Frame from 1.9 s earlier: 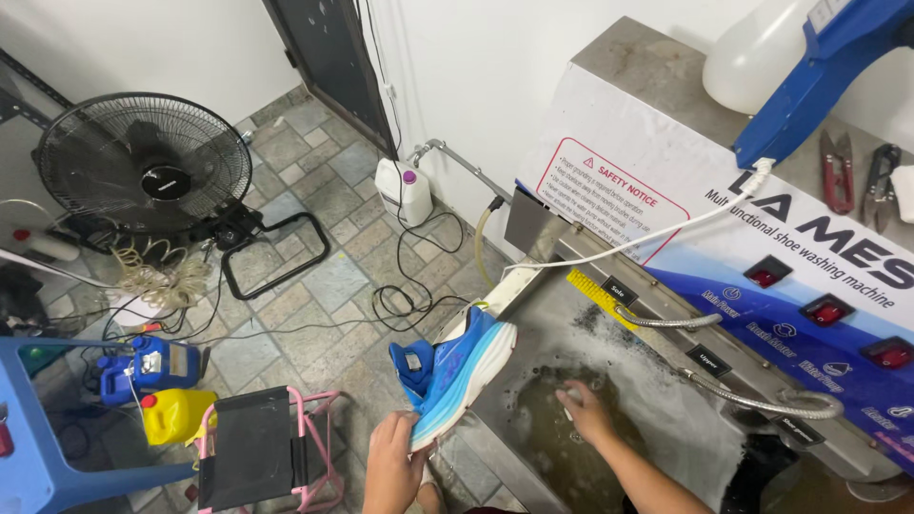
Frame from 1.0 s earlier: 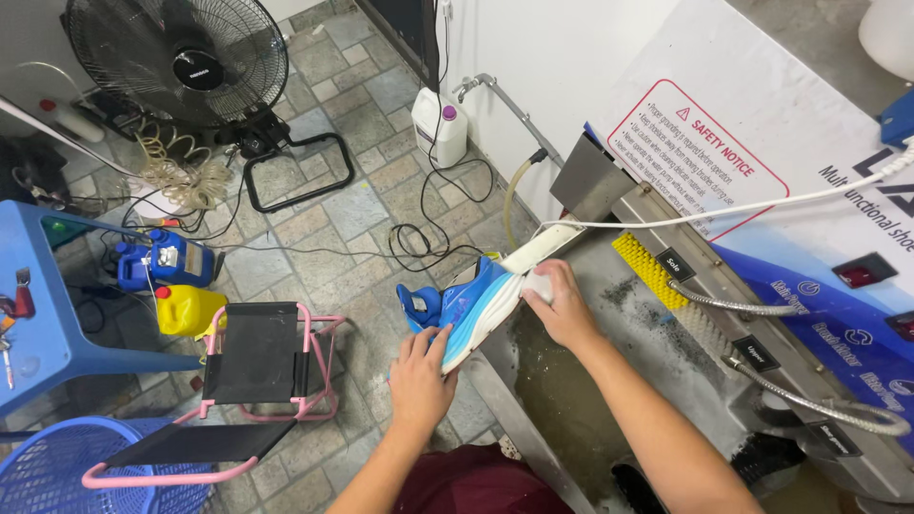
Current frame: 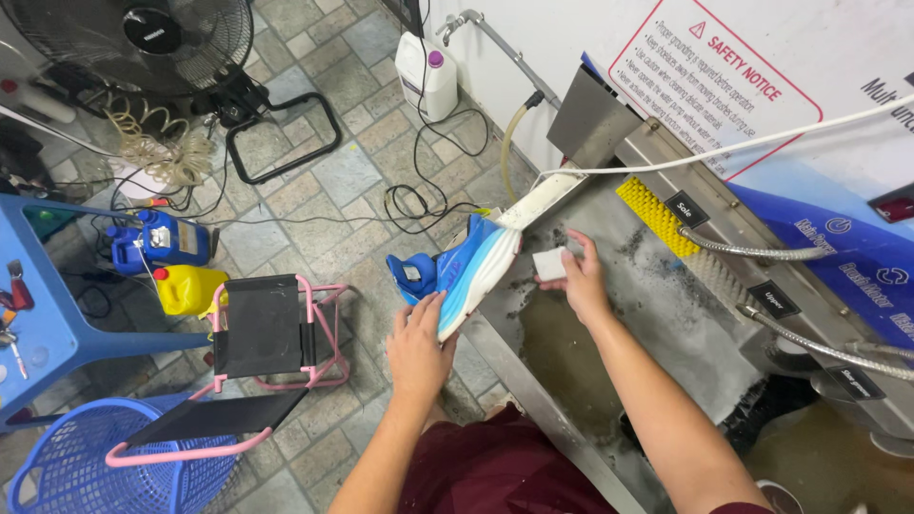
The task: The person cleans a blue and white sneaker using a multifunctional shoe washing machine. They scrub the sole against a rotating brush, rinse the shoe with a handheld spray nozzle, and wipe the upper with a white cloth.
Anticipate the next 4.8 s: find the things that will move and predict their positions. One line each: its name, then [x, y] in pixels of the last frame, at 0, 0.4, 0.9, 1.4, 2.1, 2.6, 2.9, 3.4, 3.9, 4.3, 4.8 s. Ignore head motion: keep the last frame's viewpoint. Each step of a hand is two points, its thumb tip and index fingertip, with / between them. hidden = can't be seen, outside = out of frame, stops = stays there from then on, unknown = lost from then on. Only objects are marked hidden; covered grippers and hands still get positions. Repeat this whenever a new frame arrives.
blue and white sneaker: [463, 276] [465, 271] [470, 275] [456, 268] [454, 252] [457, 253] [453, 258] [461, 259] [476, 231] [468, 221] [475, 222]
small white sponge: [550, 264] [597, 363] [558, 321] [516, 237] [464, 284] [478, 276] [514, 225] [519, 222] [484, 267] [488, 230] [481, 255]
left hand: [454, 337]/[441, 292] [453, 337]/[439, 291] [455, 342]/[446, 296] [440, 329]/[438, 292] [435, 315]/[432, 280] [430, 319]/[434, 280] [433, 319]/[438, 282] [435, 322]/[439, 286] [455, 294]/[452, 259] [451, 293]/[439, 262] [459, 298]/[453, 277]
right hand: [562, 256]/[561, 244] [591, 354]/[607, 354] [560, 325]/[558, 312] [503, 247]/[508, 230] [459, 294]/[457, 278] [475, 283]/[474, 271] [498, 244]/[497, 229] [517, 226]/[518, 214] [478, 276]/[478, 260] [483, 242]/[482, 226] [478, 266]/[476, 252]

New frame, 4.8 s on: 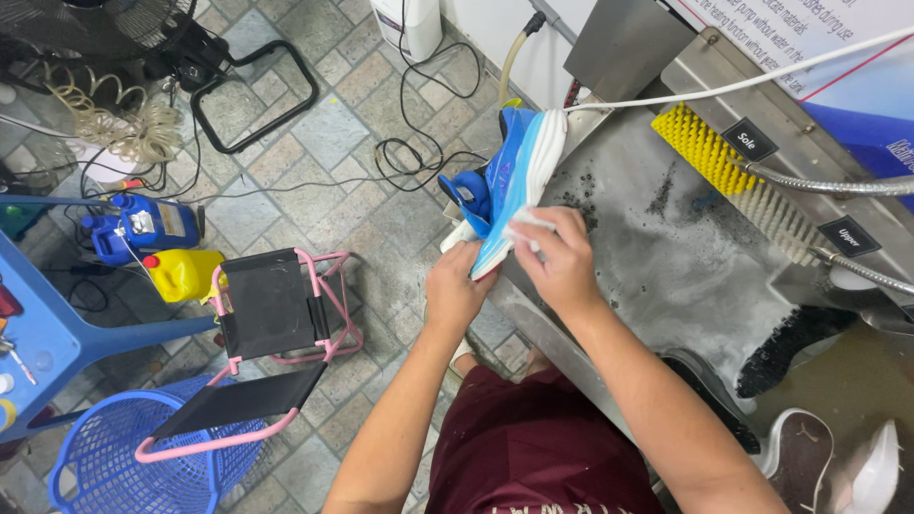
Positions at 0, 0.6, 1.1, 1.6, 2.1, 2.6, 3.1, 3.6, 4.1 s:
blue and white sneaker: [511, 186] [519, 193] [519, 189] [513, 189] [529, 193] [538, 194] [547, 200] [547, 197] [530, 206]
small white sponge: [526, 224] [554, 206] [545, 218] [536, 231] [547, 266] [588, 221] [586, 240] [574, 243] [568, 234]
left hand: [499, 272]/[491, 249] [503, 279]/[494, 255] [503, 280]/[494, 250] [519, 276]/[491, 253] [537, 276]/[527, 244] [544, 280]/[533, 256] [547, 294]/[540, 266] [543, 293]/[532, 270] [523, 299]/[511, 279]
right hand: [522, 237]/[520, 222] [545, 217]/[542, 202] [538, 233]/[535, 217] [526, 250]/[529, 228] [536, 286]/[535, 269] [570, 250]/[571, 233] [569, 258]/[572, 239] [556, 266]/[560, 249] [554, 261]/[555, 246]

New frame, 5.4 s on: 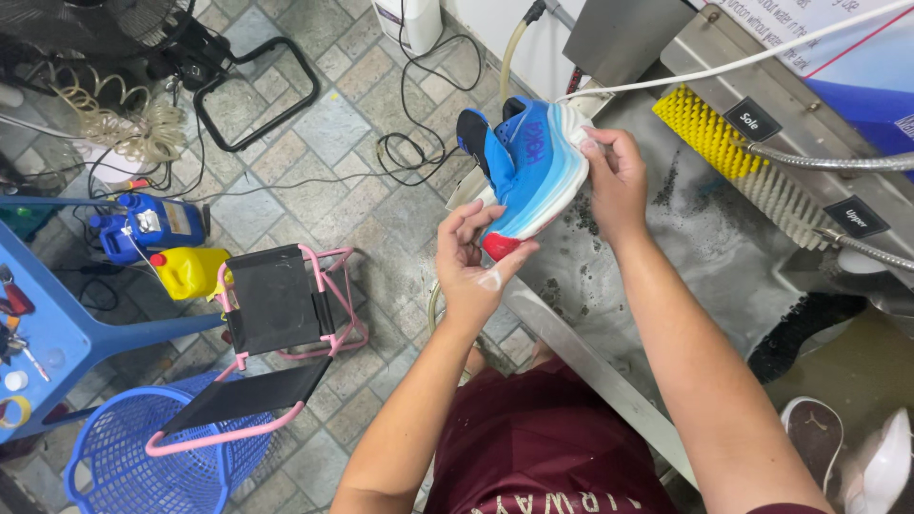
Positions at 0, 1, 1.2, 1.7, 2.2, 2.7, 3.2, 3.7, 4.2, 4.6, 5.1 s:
blue and white sneaker: [531, 171] [496, 192] [497, 188] [500, 188] [508, 190] [514, 191] [466, 251] [467, 269] [448, 267] [456, 253] [471, 239]
small white sponge: [580, 133] [544, 148] [548, 145] [547, 160] [560, 158] [573, 134] [552, 219] [543, 257] [530, 260] [549, 256] [557, 267]
left hand: [533, 251]/[479, 205] [506, 253]/[487, 195] [505, 250]/[488, 193] [505, 254]/[491, 193] [507, 258]/[503, 196] [514, 258]/[507, 197] [547, 237]/[505, 170] [537, 273]/[499, 198] [512, 290]/[488, 218] [516, 273]/[485, 208] [520, 276]/[469, 216]
right hand: [585, 146]/[585, 135] [537, 170]/[532, 153] [541, 168]/[538, 151] [536, 186]/[533, 171] [552, 178]/[548, 167] [567, 135]/[570, 129] [551, 231]/[551, 216] [543, 269]/[543, 256] [530, 269]/[529, 257] [545, 267]/[544, 254] [546, 294]/[544, 284]

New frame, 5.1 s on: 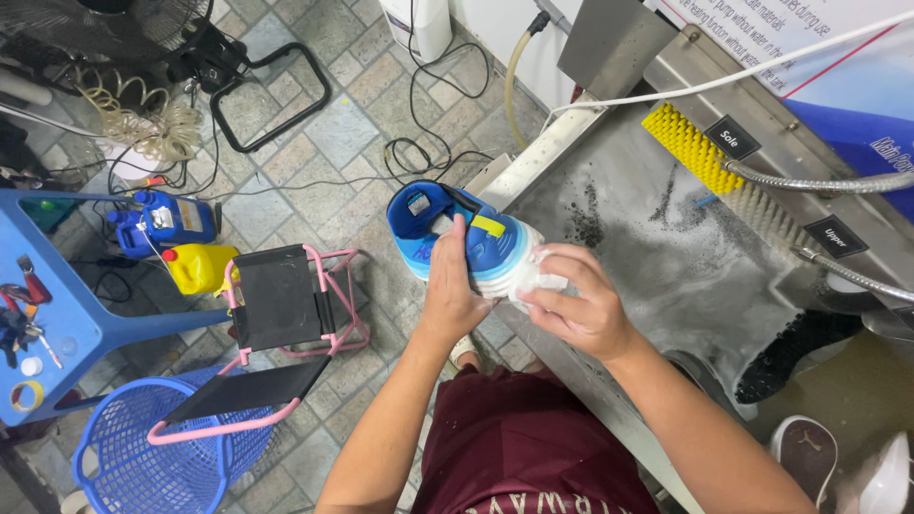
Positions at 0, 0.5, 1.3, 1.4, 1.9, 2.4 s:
blue and white sneaker: [460, 243] [461, 251] [481, 236] [475, 237] [458, 233] [472, 204]
small white sponge: [540, 274] [596, 250] [557, 237] [517, 263] [505, 262] [508, 225]
left hand: [508, 282]/[457, 221] [495, 297]/[441, 243] [507, 345]/[479, 290] [502, 344]/[478, 315] [469, 303]/[445, 291] [474, 245]/[462, 252]
right hand: [528, 300]/[526, 291] [603, 262]/[609, 253] [565, 259]/[563, 234] [526, 284]/[522, 257] [509, 271]/[503, 260] [496, 225]/[501, 209]

